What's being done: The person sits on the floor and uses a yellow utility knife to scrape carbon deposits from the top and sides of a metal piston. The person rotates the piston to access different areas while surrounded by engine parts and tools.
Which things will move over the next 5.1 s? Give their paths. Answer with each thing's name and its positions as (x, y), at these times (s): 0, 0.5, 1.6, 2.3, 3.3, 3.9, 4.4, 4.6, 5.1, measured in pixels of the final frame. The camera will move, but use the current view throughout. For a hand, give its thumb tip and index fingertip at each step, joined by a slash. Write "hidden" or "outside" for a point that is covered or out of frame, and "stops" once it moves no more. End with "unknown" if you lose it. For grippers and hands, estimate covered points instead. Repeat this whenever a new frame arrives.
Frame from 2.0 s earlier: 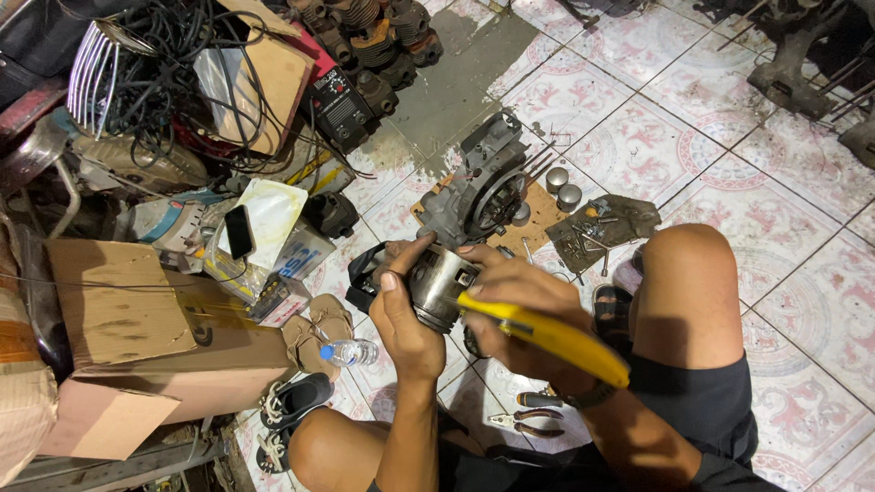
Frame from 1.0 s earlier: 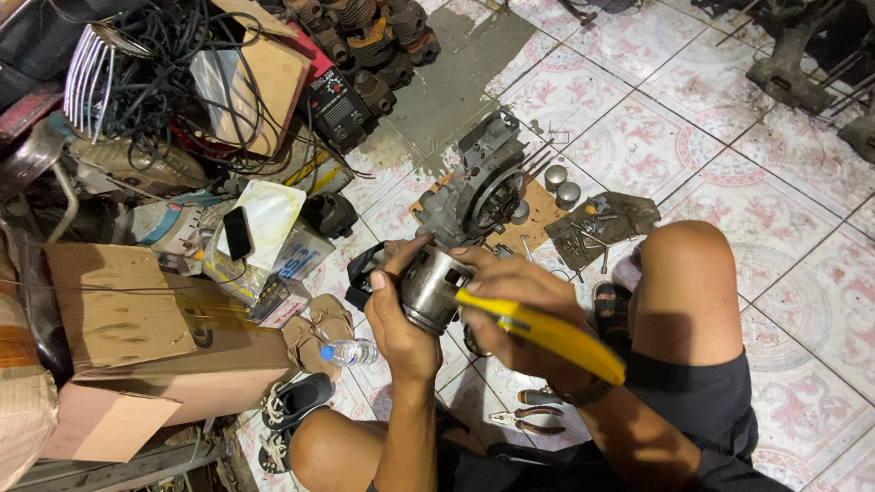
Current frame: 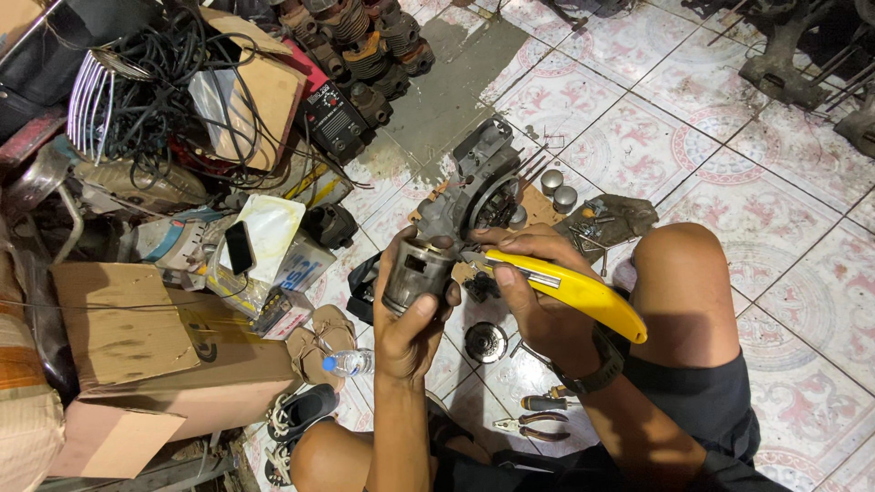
metal piston: (418, 277) (426, 284) (447, 286) (433, 281) (429, 282) (425, 299) (423, 316) (420, 305) (420, 298)
yellow utility knife: (569, 290) (554, 290) (538, 269) (542, 272) (519, 273) (538, 310) (546, 351) (535, 348) (521, 313)
left hand: (430, 301)/(410, 229) (395, 277)/(411, 234) (425, 270)/(437, 247) (390, 255)/(431, 243) (396, 256)/(438, 260) (399, 265)/(455, 280) (398, 276)/(465, 257) (386, 274)/(444, 253) (389, 281)/(418, 248)
right hand: (509, 272)/(513, 255) (482, 276)/(485, 256) (474, 255)/(478, 240) (480, 261)/(481, 250) (455, 264)/(456, 245) (448, 300)/(457, 275) (452, 348)/(459, 309) (449, 334)/(458, 305) (447, 314)/(454, 291)

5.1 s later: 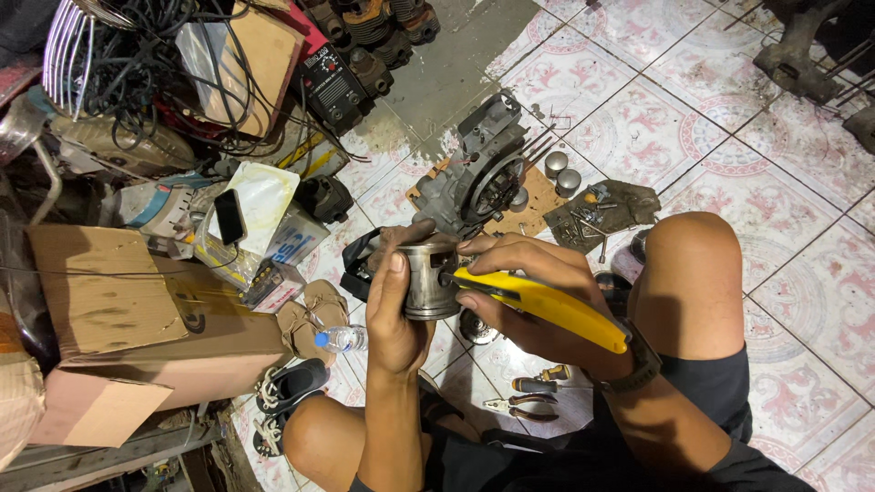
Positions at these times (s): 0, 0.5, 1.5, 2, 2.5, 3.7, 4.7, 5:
metal piston: (431, 280) (432, 275) (419, 277) (429, 287) (429, 282) (413, 283) (426, 272) (422, 272)
yellow utility knife: (544, 302) (541, 302) (557, 304) (554, 262) (549, 272) (542, 273) (519, 317) (540, 293)
left hand: (399, 260)/(430, 227) (403, 256)/(424, 217) (463, 305)/(402, 231) (461, 301)/(409, 257) (462, 308)/(406, 245) (463, 306)/(389, 244) (463, 280)/(391, 240) (458, 282)/(382, 236)
right hand: (464, 299)/(473, 275) (475, 297)/(466, 274) (499, 296)/(491, 275) (503, 266)/(488, 244) (497, 282)/(488, 253) (495, 277)/(499, 251) (450, 302)/(447, 281) (477, 285)/(469, 261)

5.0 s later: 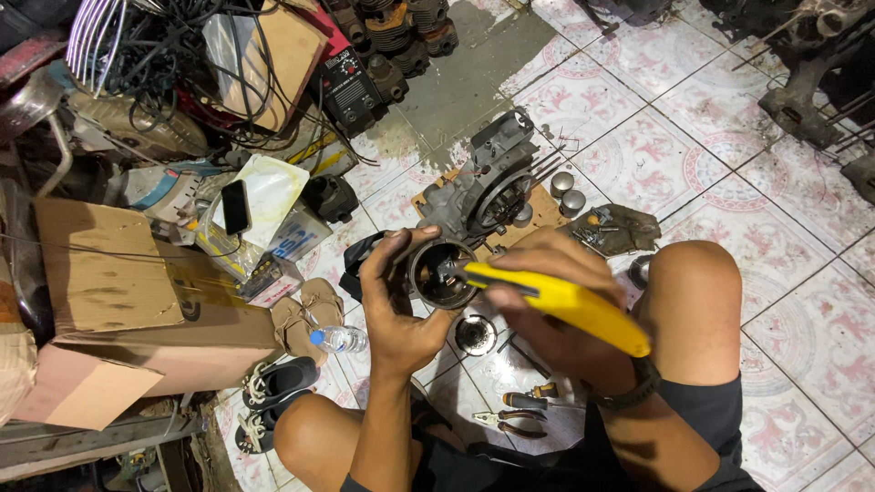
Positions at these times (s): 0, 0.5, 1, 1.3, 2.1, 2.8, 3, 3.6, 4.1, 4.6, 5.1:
metal piston: (442, 273) (446, 273) (448, 275) (448, 278) (448, 286) (439, 292) (441, 294) (443, 296) (449, 300) stops
yellow utility knife: (563, 301) (551, 298) (547, 302) (543, 314) (585, 305) (523, 345) (525, 346) (530, 349) (536, 348) (540, 345) (545, 341)
left hand: (475, 286)/(406, 235) (479, 289)/(409, 236) (482, 292)/(410, 237) (484, 296)/(410, 236) (489, 297)/(422, 236) (466, 309)/(420, 270) (470, 310)/(421, 272) (471, 311)/(422, 273) (475, 312)/(425, 278) (479, 317)/(422, 283) (485, 318)/(426, 279)
right hand: (502, 289)/(495, 265) (488, 288)/(477, 268) (481, 294)/(478, 274) (483, 299)/(481, 281) (511, 289)/(541, 264) (462, 324)/(467, 299) (463, 325)/(466, 297) (466, 323)/(471, 298) (474, 326)/(481, 303) (473, 329)/(476, 300) (480, 327)/(483, 298)

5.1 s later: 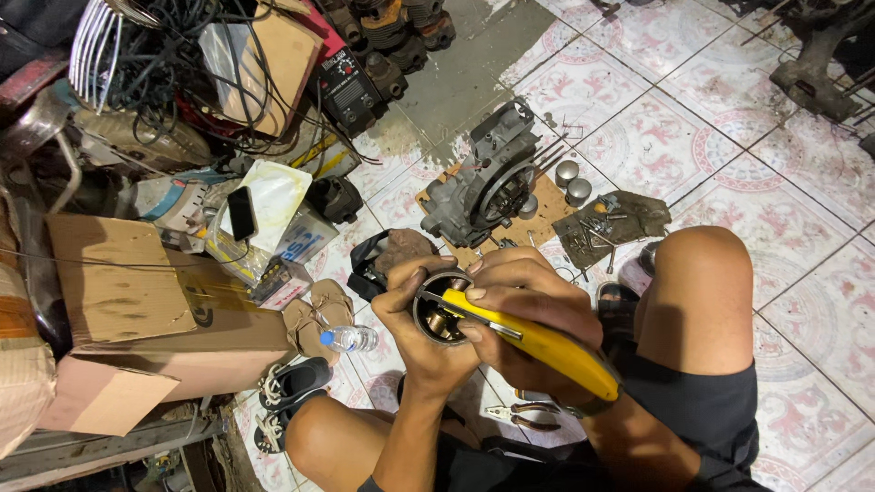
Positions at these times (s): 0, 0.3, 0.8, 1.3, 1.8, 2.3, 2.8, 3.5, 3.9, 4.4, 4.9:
yellow utility knife: (537, 340) (543, 342) (541, 348) (543, 350) (542, 353) (546, 351) (542, 355) (542, 357) stops

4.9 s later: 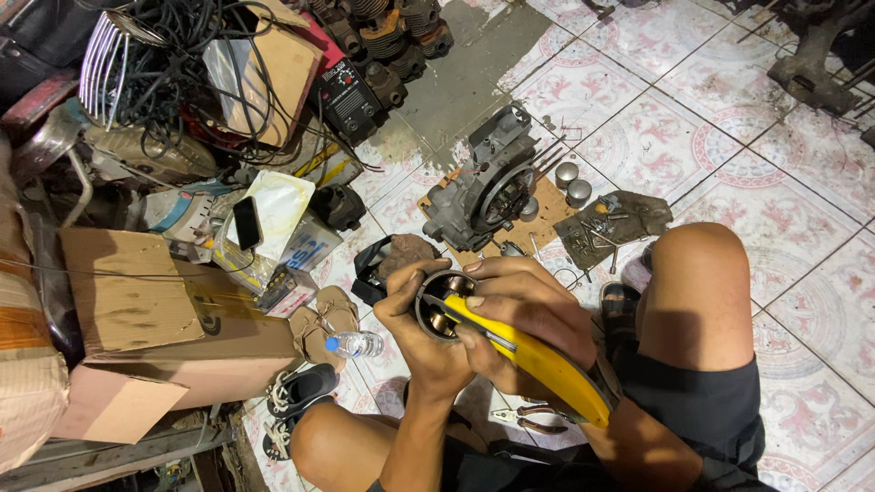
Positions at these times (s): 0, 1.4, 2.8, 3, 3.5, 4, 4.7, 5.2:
yellow utility knife: (535, 355) (500, 359) (530, 339) (531, 339) (530, 346) (535, 343) stops
left hand: (472, 319)/(418, 289) (452, 289)/(427, 289) (487, 308)/(423, 285) (487, 307)/(423, 287) (485, 306)/(421, 286) (488, 312)/(424, 287) (486, 311)/(429, 286) (480, 310)/(428, 287)
right hand: (466, 335)/(468, 307) (471, 311)/(445, 297) (472, 322)/(466, 296) (468, 321)/(466, 293) (464, 328)/(466, 304) (470, 322)/(471, 298) stops

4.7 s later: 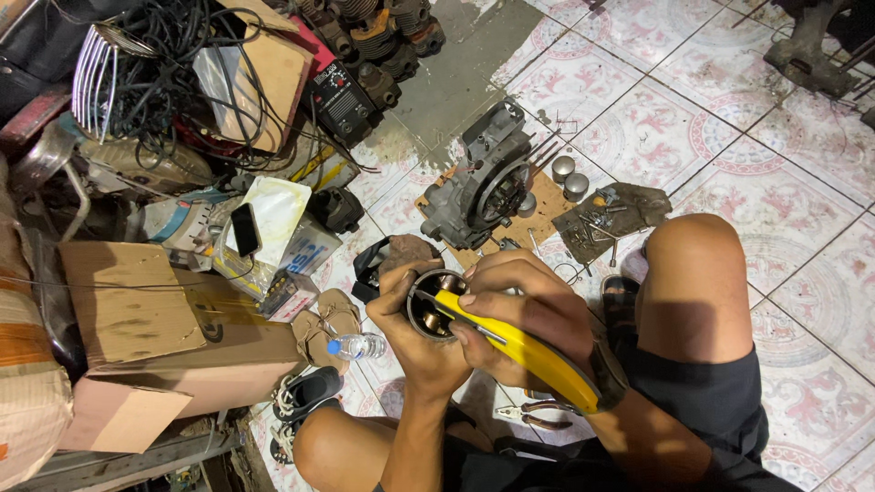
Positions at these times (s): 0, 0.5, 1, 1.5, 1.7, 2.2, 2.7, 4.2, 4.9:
metal piston: (439, 305) (438, 304) (442, 315) (442, 320) (443, 320) (445, 322) stops
yellow utility knife: (524, 347) (524, 346) (530, 337) (532, 341) (534, 346) (533, 353) (536, 355) (540, 364) (538, 362)
left hand: (474, 312)/(417, 288) (468, 311)/(416, 289) (486, 319)/(422, 289) (486, 314)/(424, 291) (492, 321)/(424, 293) (495, 333)/(430, 292) (494, 335)/(428, 295) (503, 341)/(436, 297) (500, 352)/(433, 294)
right hand: (457, 325)/(458, 301) (458, 323)/(457, 298) (455, 330)/(456, 303) (462, 329)/(459, 305) (459, 339)/(456, 313) (464, 343)/(459, 318) (462, 344)/(453, 312) (465, 359)/(458, 330) (462, 362)/(458, 338)

